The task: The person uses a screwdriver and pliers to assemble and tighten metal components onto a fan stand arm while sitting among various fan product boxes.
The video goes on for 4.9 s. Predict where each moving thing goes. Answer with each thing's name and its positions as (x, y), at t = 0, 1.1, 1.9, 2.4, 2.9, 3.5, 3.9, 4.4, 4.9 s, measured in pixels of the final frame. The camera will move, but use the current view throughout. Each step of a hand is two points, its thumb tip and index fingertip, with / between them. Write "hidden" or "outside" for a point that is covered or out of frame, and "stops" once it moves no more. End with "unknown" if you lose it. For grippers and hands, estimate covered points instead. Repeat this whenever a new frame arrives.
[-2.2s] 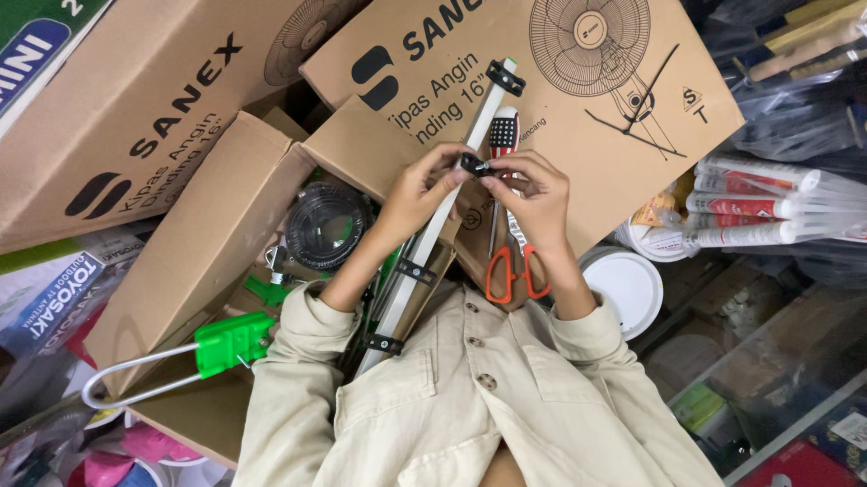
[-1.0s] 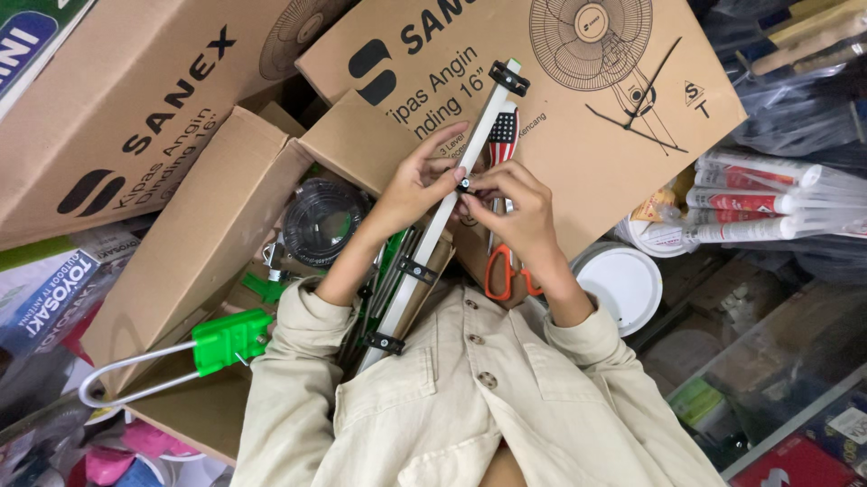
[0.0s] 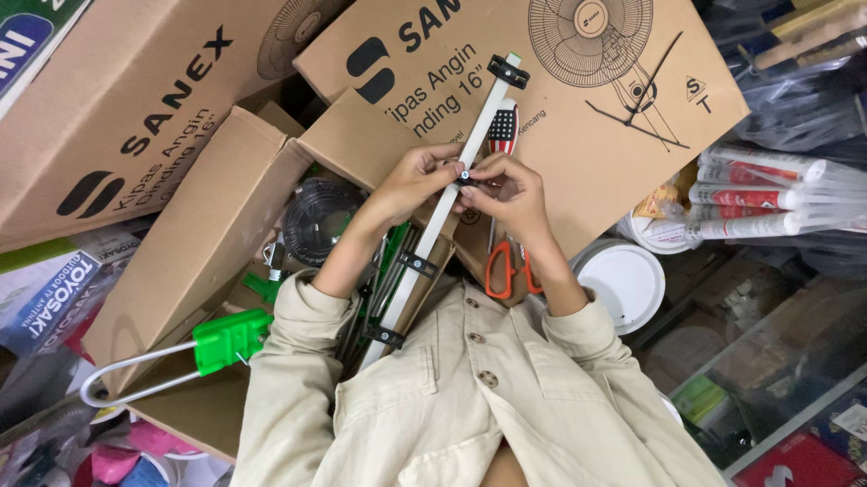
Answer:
screwdriver with stars-and-stripes handle: (500, 142) (500, 142) (500, 142) (500, 142) (497, 146) (668, 155) (626, 156) (617, 186) (613, 161)
left hand: (461, 164)/(478, 154) (454, 163)/(473, 134) (453, 172)/(459, 163) (454, 170)/(459, 163) (455, 173)/(458, 167) stops
right hand: (469, 192)/(476, 178) (473, 183)/(478, 173) (475, 185)/(483, 177) (509, 166)/(516, 143) (482, 144)/(503, 111) (757, 141)/(722, 125) (672, 156)/(634, 145) (693, 247)/(685, 201) (681, 177)/(657, 134)

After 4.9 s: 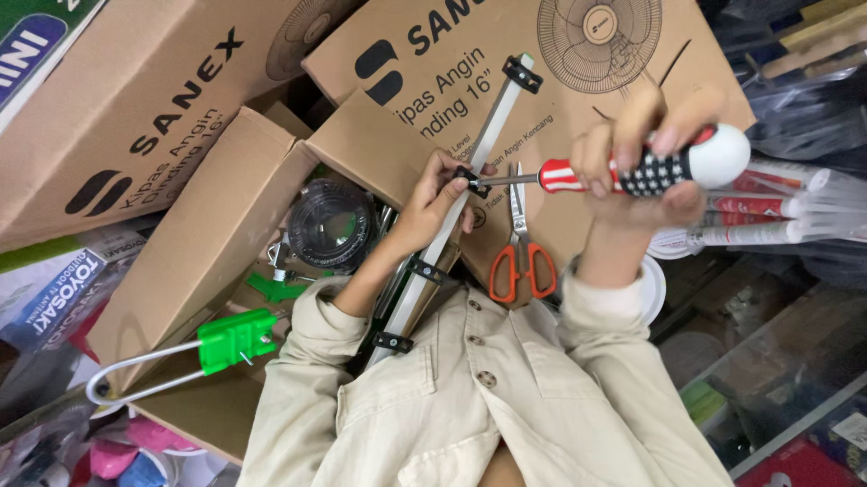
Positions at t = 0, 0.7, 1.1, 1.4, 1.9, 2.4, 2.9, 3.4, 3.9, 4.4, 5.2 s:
screwdriver with stars-and-stripes handle: (616, 172) (614, 173) (599, 190) (602, 185) (619, 171) (621, 196) (572, 231) (563, 205) (578, 193) (576, 205) (574, 200)
left hand: (462, 178)/(462, 175) (464, 181)/(462, 177) (463, 175)/(459, 172) (464, 178)/(459, 175) (466, 176)/(462, 170) (465, 175)/(461, 172) (463, 165)/(475, 139) (468, 163)/(486, 152) (467, 168)/(493, 152) (470, 176)/(491, 150) (462, 157)/(495, 156)
right hand: (686, 186)/(663, 143) (658, 200)/(640, 160) (592, 211)/(605, 191) (620, 229)/(608, 189) (627, 156)/(630, 149) (681, 252)/(597, 219) (615, 297)/(563, 259) (573, 258)/(532, 223) (622, 247)/(567, 214) (632, 272)/(563, 238) (606, 252)/(552, 216)

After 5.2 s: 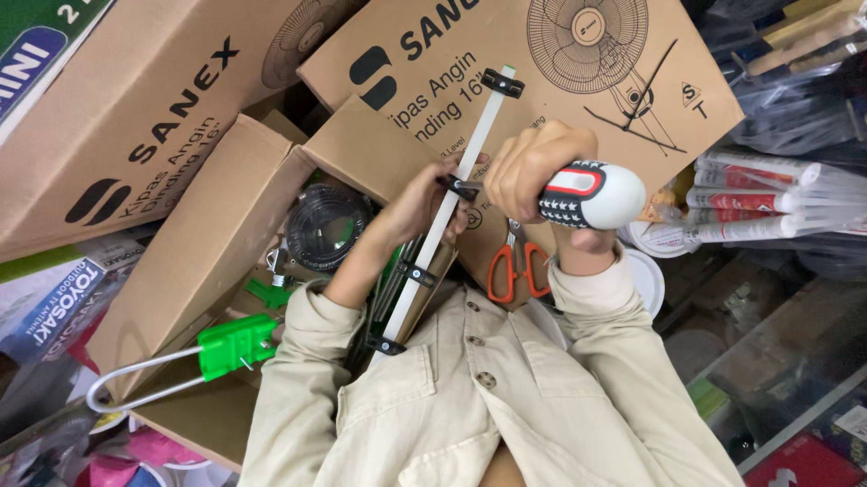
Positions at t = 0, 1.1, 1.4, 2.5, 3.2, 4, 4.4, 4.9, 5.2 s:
screwdriver with stars-and-stripes handle: (558, 192) (508, 142) (507, 122) (471, 132) (476, 144) (497, 192) (465, 178) (510, 210) (541, 178)
left hand: (453, 159)/(486, 158) (463, 162)/(471, 182) (455, 164)/(470, 178) (457, 160)/(470, 169) (459, 161)/(466, 179) (462, 160)/(475, 176) (463, 162)/(479, 173) (465, 165)/(479, 166) (458, 154)/(472, 174)
right hand: (592, 243)/(540, 211) (481, 149)/(486, 128) (473, 141)/(478, 109) (551, 124)/(465, 158) (505, 172)/(448, 152) (469, 210)/(479, 195) (437, 215)/(453, 191) (477, 275)/(483, 250) (536, 195)/(528, 174)

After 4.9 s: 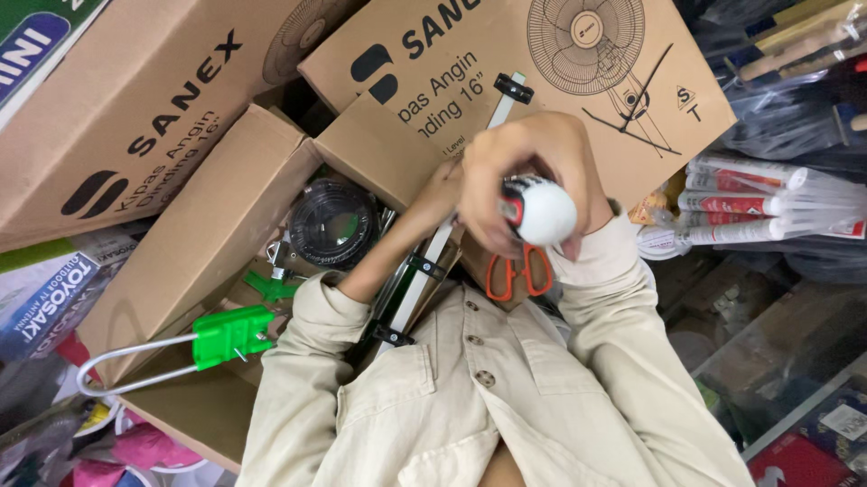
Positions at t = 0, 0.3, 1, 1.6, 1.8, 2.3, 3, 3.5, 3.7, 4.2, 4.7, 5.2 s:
silver square metal bar with black brackets: (447, 225) (444, 222) (445, 222) (443, 221) (447, 222) (448, 222) (446, 221) (444, 221) (444, 221) (451, 221) (449, 215) (460, 211)
screwdriver with stars-and-stripes handle: (523, 206) (551, 176) (527, 182) (543, 159) (558, 186) (543, 157) (535, 203) (528, 174) (527, 194) (598, 99) (661, 144) (530, 214)
left hand: (467, 167)/(481, 168) (461, 156)/(473, 175) (466, 161)/(476, 176) (462, 155)/(476, 175) (466, 155)/(485, 174) (468, 154)/(483, 178) (465, 156)/(479, 173) (462, 159)/(470, 180) (466, 155)/(475, 175) (457, 155)/(499, 168) (456, 161)/(498, 157) (462, 162)/(501, 153)
right hand: (491, 269)/(494, 246) (547, 192)/(538, 172) (526, 223)/(512, 200) (541, 188)/(531, 152) (561, 231)/(545, 205) (515, 177)/(517, 154) (498, 191)/(517, 179) (492, 197)/(502, 185) (490, 174)/(508, 172) (586, 92)/(575, 101) (644, 139)/(648, 122) (487, 208)/(515, 196)

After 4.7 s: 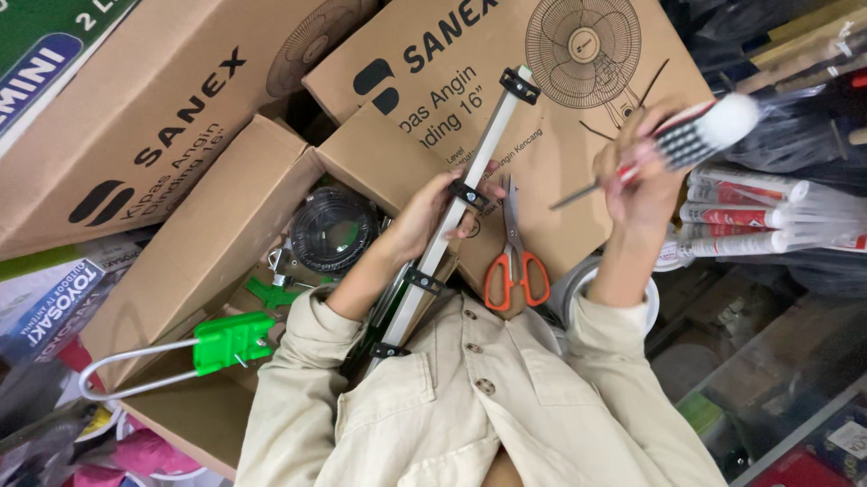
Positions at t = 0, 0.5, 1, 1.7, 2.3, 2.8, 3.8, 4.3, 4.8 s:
small black plastic bracket with screw: (469, 195) (480, 199) (485, 203) (464, 194) stops
screwdriver with stars-and-stripes handle: (656, 154) (528, 222) (531, 225) (566, 207) (640, 176) (605, 165) (542, 201) (537, 211) (548, 219)
left hand: (455, 170)/(497, 166) (461, 171)/(499, 162) (466, 169)/(507, 171) (443, 163)/(488, 162) (446, 165)/(476, 189) (454, 165)/(477, 191) (452, 160)/(470, 191) stops
right hand: (638, 150)/(643, 132) (485, 216)/(514, 205) (490, 215)/(517, 207) (538, 210)/(564, 178) (693, 189)/(650, 159) (629, 175)/(607, 144) (566, 216)/(555, 198) (563, 266)/(548, 251) (584, 221)/(584, 203)

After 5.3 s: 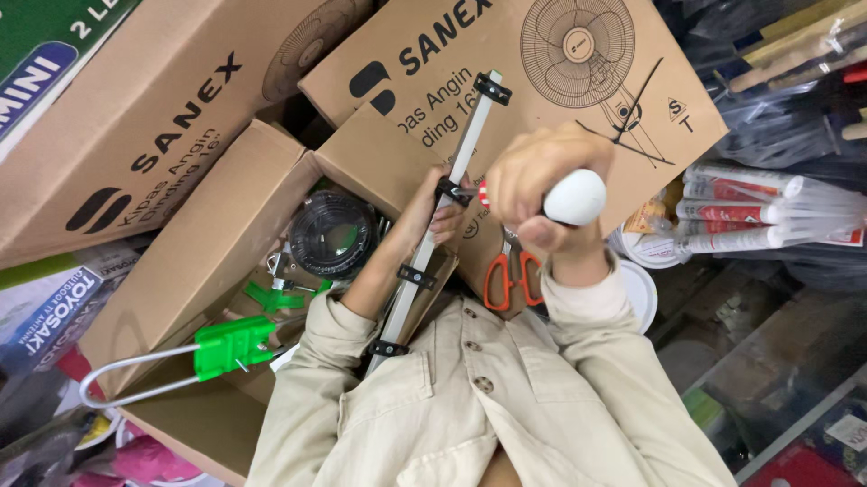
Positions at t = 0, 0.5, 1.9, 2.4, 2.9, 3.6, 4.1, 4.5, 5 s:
screwdriver with stars-and-stripes handle: (539, 198) (554, 225) (555, 208) (543, 189) (556, 201) (541, 211) (554, 204) (532, 191) (534, 222)
right hand: (528, 230)/(533, 214) (600, 294)/(574, 274) (563, 257)/(557, 230) (543, 228)/(534, 208) (566, 254)/(541, 214) (539, 272)/(531, 228) (542, 201)/(556, 183) (517, 242)/(518, 220) (501, 234)/(516, 211)

